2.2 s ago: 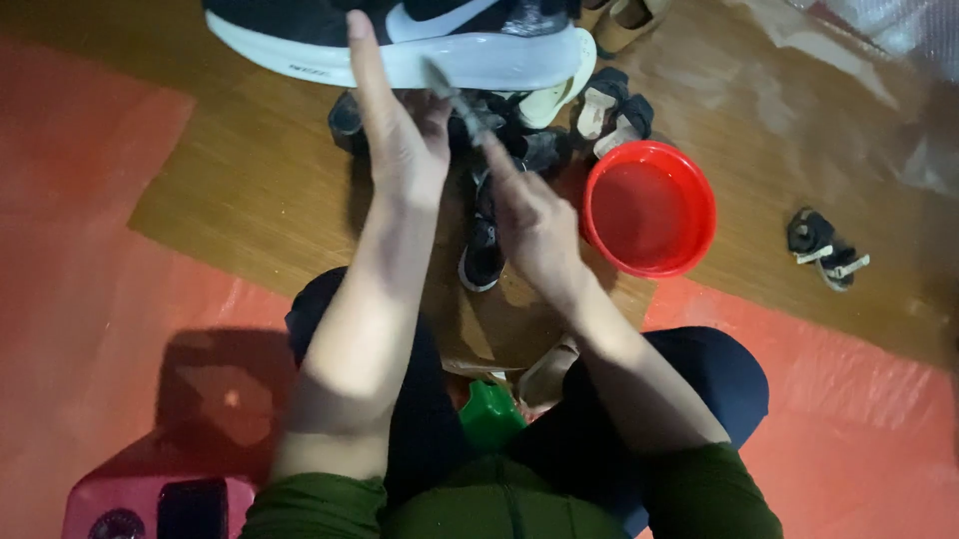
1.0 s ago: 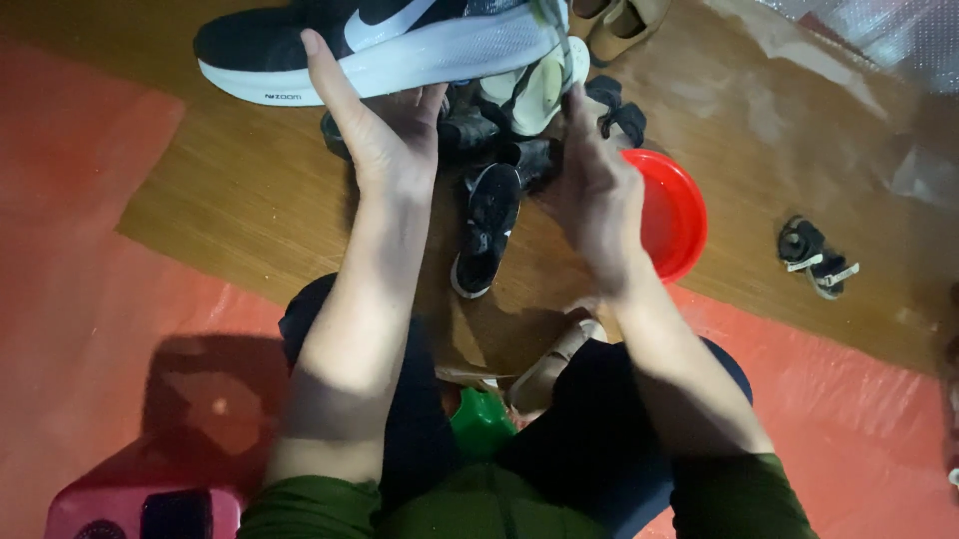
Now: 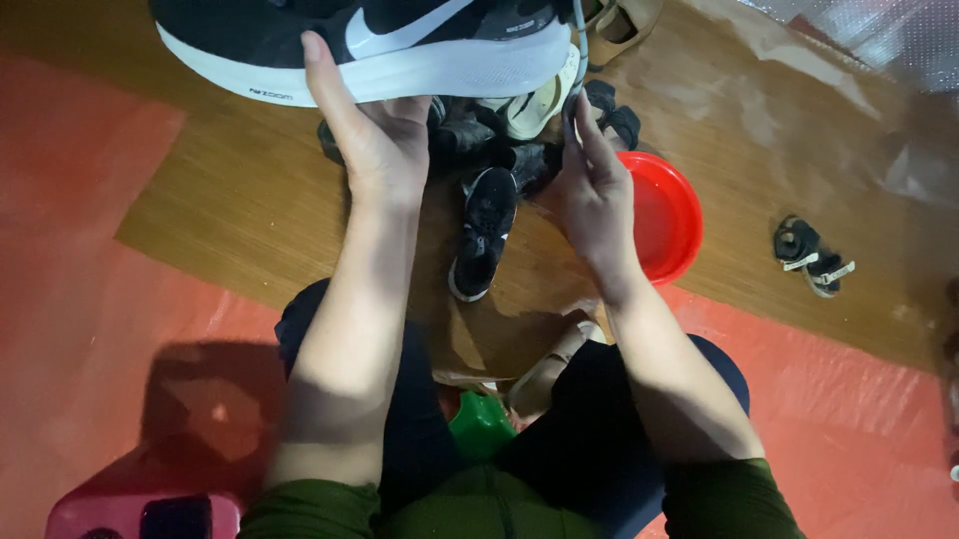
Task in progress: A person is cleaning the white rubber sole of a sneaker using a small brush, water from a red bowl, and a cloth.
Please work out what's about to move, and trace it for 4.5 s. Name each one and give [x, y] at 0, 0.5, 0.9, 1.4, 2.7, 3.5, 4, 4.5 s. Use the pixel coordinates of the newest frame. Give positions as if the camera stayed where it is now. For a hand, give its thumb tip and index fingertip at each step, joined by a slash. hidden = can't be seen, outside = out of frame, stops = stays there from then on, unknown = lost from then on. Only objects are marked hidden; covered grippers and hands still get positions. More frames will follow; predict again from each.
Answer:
black sneaker with white sole: [375, 45] [358, 48] [370, 49] [393, 47] [405, 45] [413, 45] [384, 45] [370, 45]
toothbrush: [578, 67] [549, 89] [512, 94] [576, 65] [565, 76] [577, 76] [549, 88] [536, 104]
left hand: [310, 66]/[381, 11] [288, 66]/[341, 16] [298, 72]/[348, 30] [302, 68]/[353, 26] [304, 70]/[368, 27] [305, 60]/[373, 20] [274, 52]/[334, 13] [268, 48]/[333, 25]
right hand: [564, 148]/[576, 98] [536, 191]/[551, 129] [525, 190]/[525, 136] [553, 160]/[574, 105] [539, 172]/[560, 115] [562, 161]/[570, 109] [550, 190]/[554, 132] [549, 202]/[550, 147]

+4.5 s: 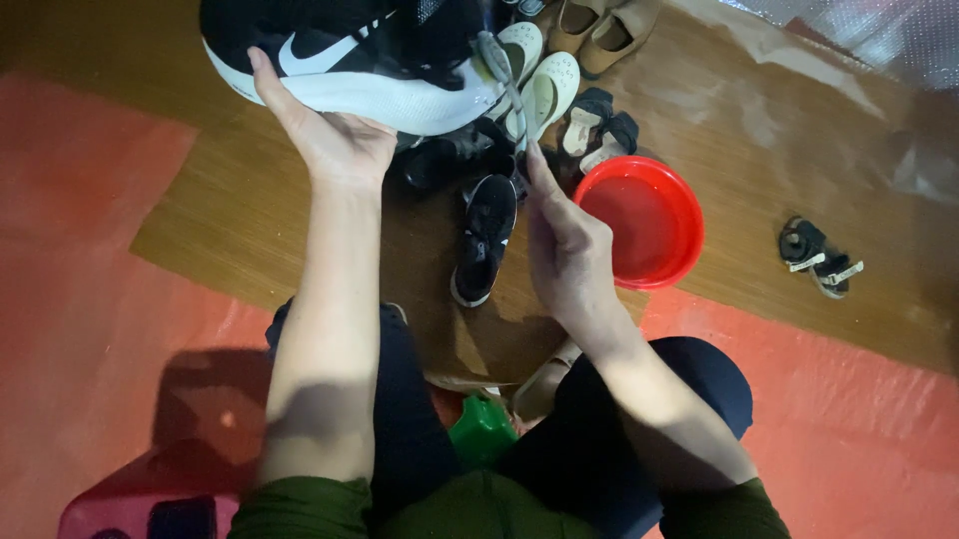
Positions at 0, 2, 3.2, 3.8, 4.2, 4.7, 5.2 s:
black sneaker with white sole: [357, 54] [373, 108] [425, 112] [446, 116] [445, 110] [423, 109] [436, 113]
toothbrush: [517, 105] hidden [475, 150] [473, 135] [484, 139] [486, 154] [475, 161]
left hand: [256, 60]/[320, 36] [278, 63]/[329, 57] [324, 58]/[385, 42] [353, 63]/[387, 38] [351, 62]/[397, 45] [330, 64]/[386, 52] [351, 72]/[393, 50]
right hand: [534, 202]/[532, 146] [633, 267]/[635, 265] [544, 203]/[511, 171] [521, 203]/[502, 162] [526, 205]/[512, 167] [527, 210]/[513, 175] [518, 214]/[510, 183]

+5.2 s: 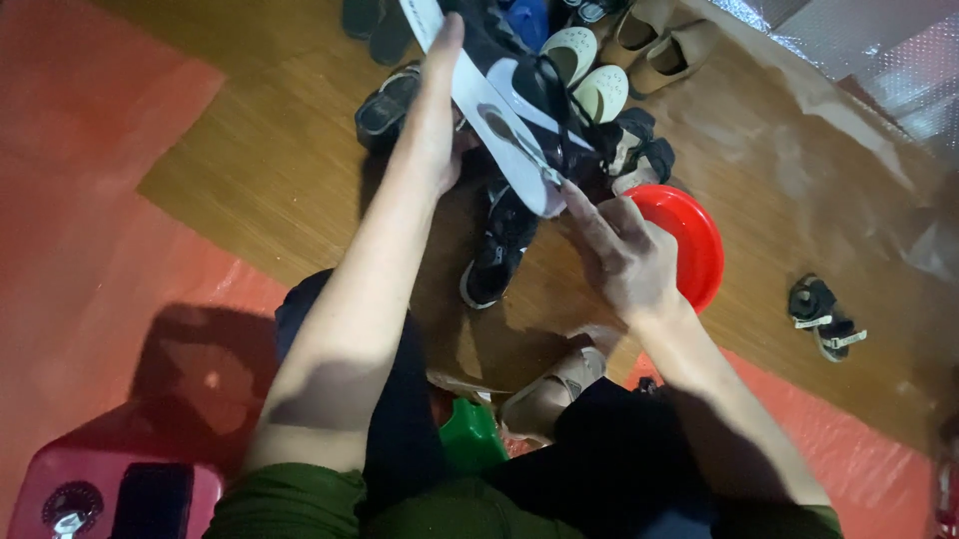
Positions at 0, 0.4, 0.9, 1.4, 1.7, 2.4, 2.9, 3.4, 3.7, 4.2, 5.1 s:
black sneaker with white sole: [506, 102] [534, 101] [499, 90] [529, 113] [544, 119] [539, 115] [545, 103] [529, 96] [521, 89] [514, 93] [527, 81]
toothbrush: [536, 157] [532, 143] [547, 155] [547, 150] [552, 120] [577, 96] [635, 55] [602, 65] [587, 63] [567, 78] [606, 59]
left hand: [441, 44]/[471, 31] [467, 52]/[481, 31] [425, 39]/[473, 34] [503, 78]/[513, 54] [552, 147]/[550, 82] [551, 169]/[556, 55] [554, 164]/[560, 31] [538, 152]/[510, 21] [530, 141]/[494, 19] [526, 137]/[478, 23] [541, 139]/[497, 36]
right hand: [567, 218]/[570, 186] [572, 207]/[562, 169] [592, 212]/[576, 178] [598, 203]/[576, 170] [606, 190]/[587, 152] [635, 171]/[621, 126] [651, 143]/[651, 96] [605, 149]/[611, 101] [588, 152]/[599, 97] [578, 176]/[582, 128] [604, 151]/[616, 99]

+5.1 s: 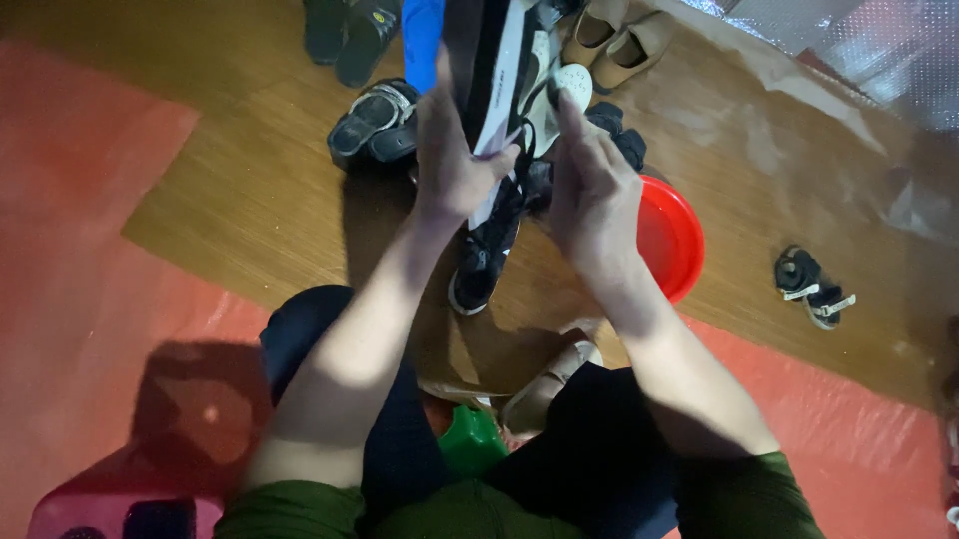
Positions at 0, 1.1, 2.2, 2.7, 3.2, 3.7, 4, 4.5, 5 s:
black sneaker with white sole: [487, 90] [503, 76] [466, 90] [475, 103] [464, 89] [466, 82] [478, 87] [466, 80] [474, 81]
toothbrush: [553, 63] [585, 43] [609, 53] [561, 80] [519, 113] [514, 134] [550, 103] [582, 66] [582, 58]
left hand: [509, 144]/[452, 51] [509, 144]/[456, 60] [464, 132]/[474, 43] [470, 121]/[496, 53] [468, 134]/[443, 49] [490, 129]/[429, 47] [498, 133]/[433, 50] [487, 129]/[415, 44] [489, 139]/[418, 45]
right hand: [564, 149]/[566, 99] [576, 134]/[584, 84] [611, 132]/[604, 84] [589, 143]/[580, 100] [565, 194]/[557, 132] [551, 189]/[545, 136] [578, 168]/[564, 123] [609, 141]/[597, 102] [613, 135]/[601, 97]

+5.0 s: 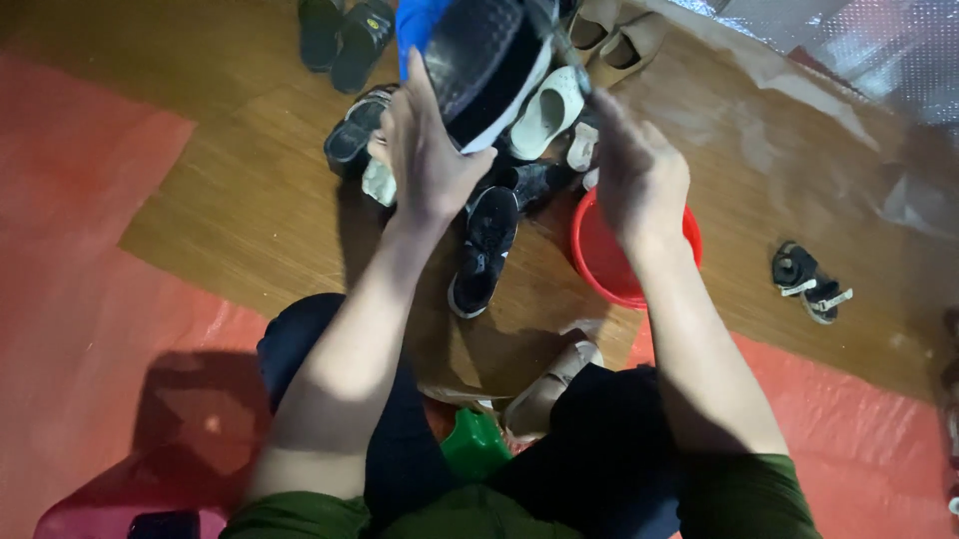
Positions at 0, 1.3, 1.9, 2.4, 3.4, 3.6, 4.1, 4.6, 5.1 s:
black sneaker with white sole: [465, 87] [588, 138] [573, 146] [485, 116] [421, 117] [424, 114] [418, 103] [410, 103] [441, 112]
toothbrush: [571, 63] [686, 94] [672, 90] [629, 245] [616, 278] [624, 219] [562, 161] [495, 161] [495, 116]
left hand: [481, 144]/[408, 53] [541, 211]/[545, 116] [536, 201]/[544, 156] [424, 100]/[461, 80] [351, 96]/[392, 65] [351, 88]/[393, 62] [341, 69]/[374, 53] [333, 63]/[368, 50] [393, 87]/[404, 80]
right hand: [604, 139]/[591, 102] [670, 113]/[653, 101] [673, 110]/[643, 98] [638, 255]/[631, 259] [624, 295]/[632, 287] [633, 230]/[628, 236] [590, 191]/[584, 172] [539, 223]/[522, 176] [540, 199]/[522, 139]

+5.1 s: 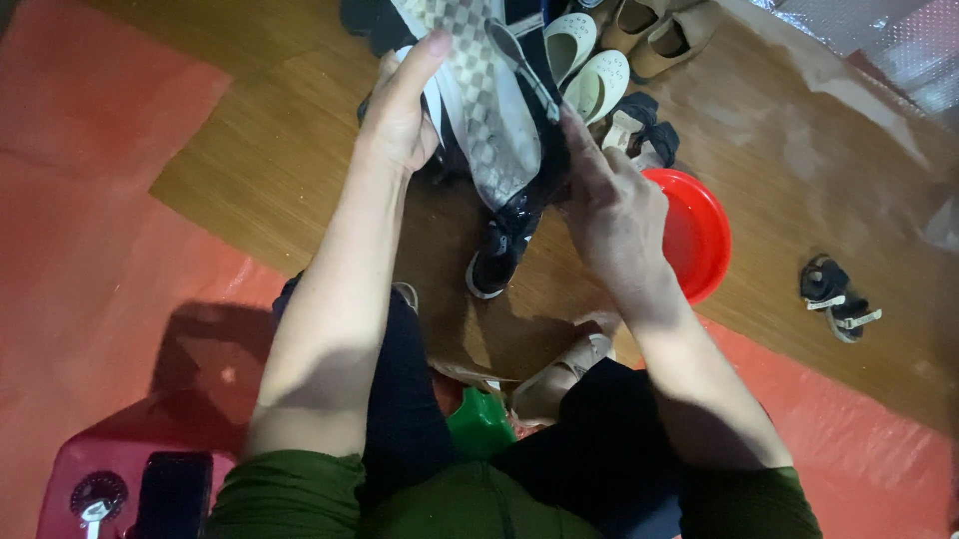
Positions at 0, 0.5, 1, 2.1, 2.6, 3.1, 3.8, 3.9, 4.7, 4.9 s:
black sneaker with white sole: [482, 82] [448, 72] [515, 103] [508, 104] [505, 85] [501, 86] [501, 82] [508, 81] [510, 82] [522, 89]
toothbrush: [539, 90] [536, 152] [588, 77] [602, 112] [617, 89] [612, 97] [591, 102] [609, 92] [608, 99] [563, 114]
left hand: [437, 50]/[446, 46] [388, 22]/[414, 9] [484, 92]/[479, 65] [465, 81]/[491, 63] [469, 75]/[465, 46] [470, 78]/[463, 50] [480, 86]/[475, 53] [478, 85]/[473, 51] [488, 88]/[493, 73] [511, 108]/[512, 89]
right hand: [577, 182]/[566, 116] [573, 208]/[564, 167] [608, 158]/[610, 105] [631, 170]/[621, 128] [635, 163]/[632, 125] [619, 168]/[623, 124] [606, 168]/[606, 125] [606, 172]/[607, 128] [613, 175]/[612, 132] [606, 177]/[602, 131]

